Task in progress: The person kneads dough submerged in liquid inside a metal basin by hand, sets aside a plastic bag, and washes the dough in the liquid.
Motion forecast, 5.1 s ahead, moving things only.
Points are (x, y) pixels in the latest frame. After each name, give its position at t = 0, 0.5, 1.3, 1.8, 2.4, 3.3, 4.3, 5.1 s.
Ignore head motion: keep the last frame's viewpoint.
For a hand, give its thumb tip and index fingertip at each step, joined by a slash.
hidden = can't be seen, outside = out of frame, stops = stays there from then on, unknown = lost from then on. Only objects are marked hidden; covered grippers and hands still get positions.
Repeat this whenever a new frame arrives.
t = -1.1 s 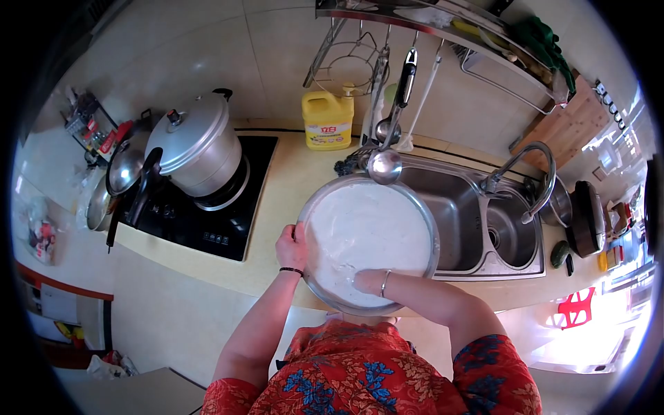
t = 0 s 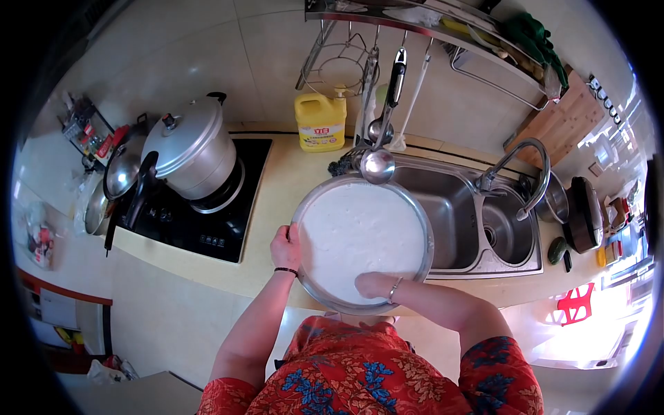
white lump of dough: hidden hidden (345, 253) (356, 245) (363, 241) (381, 218) hidden hidden
right hand: (364, 292)/(365, 293) (330, 280)/(330, 274) (346, 241)/(337, 248) (353, 247)/(351, 244) (363, 243)/(360, 242) (379, 220)/(376, 217) (351, 257)/(349, 257) (354, 286)/(354, 287)

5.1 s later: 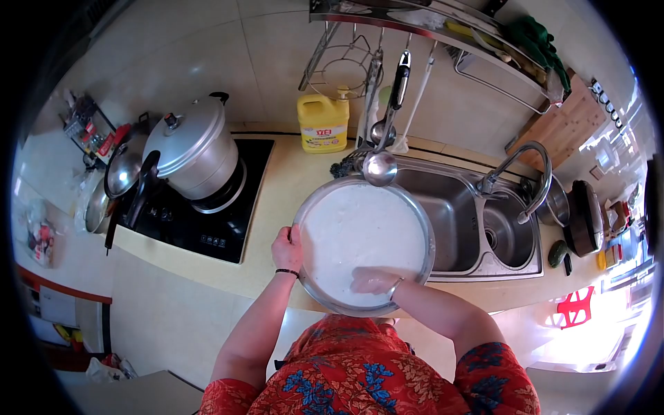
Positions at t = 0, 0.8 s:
right hand: (355, 288)/(355, 289) (372, 239)/(365, 248)

